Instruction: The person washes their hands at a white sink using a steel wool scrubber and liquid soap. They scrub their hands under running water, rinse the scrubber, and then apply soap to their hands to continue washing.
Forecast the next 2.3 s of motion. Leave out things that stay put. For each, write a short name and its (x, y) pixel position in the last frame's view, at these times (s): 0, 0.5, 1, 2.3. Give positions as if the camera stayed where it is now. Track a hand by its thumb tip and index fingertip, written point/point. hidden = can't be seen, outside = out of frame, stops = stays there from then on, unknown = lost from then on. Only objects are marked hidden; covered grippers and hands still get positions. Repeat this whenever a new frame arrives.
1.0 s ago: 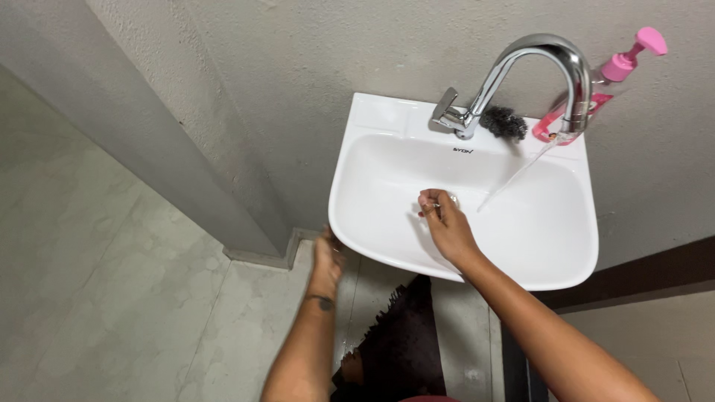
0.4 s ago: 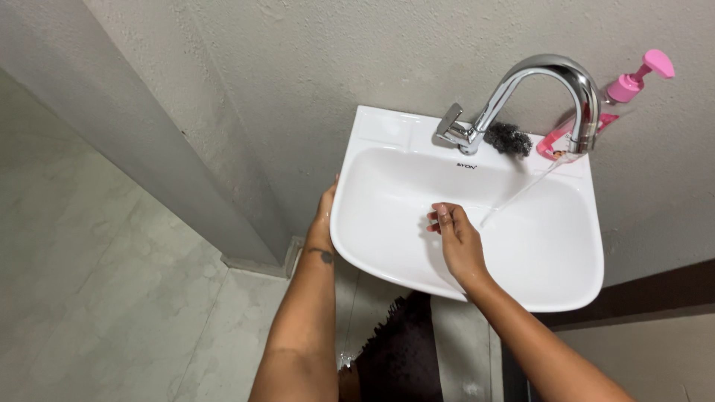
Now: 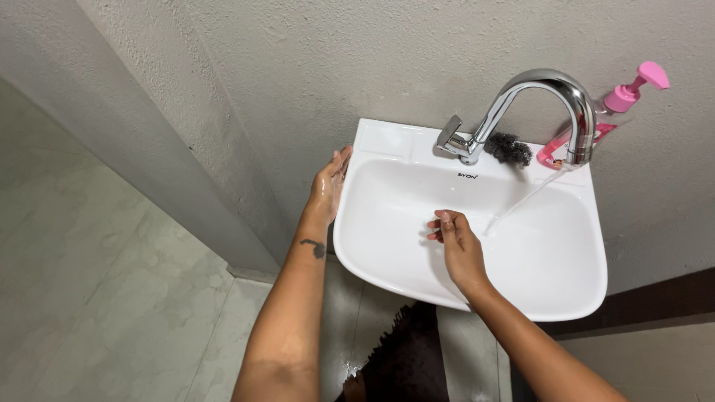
left hand: (338, 151)/(349, 151) (445, 187)/(463, 196) (492, 234)/(502, 227) (487, 235)/(491, 232)
right hand: (444, 214)/(434, 220) (509, 191)/(492, 189) (522, 179)/(505, 189) (502, 215)/(496, 216)

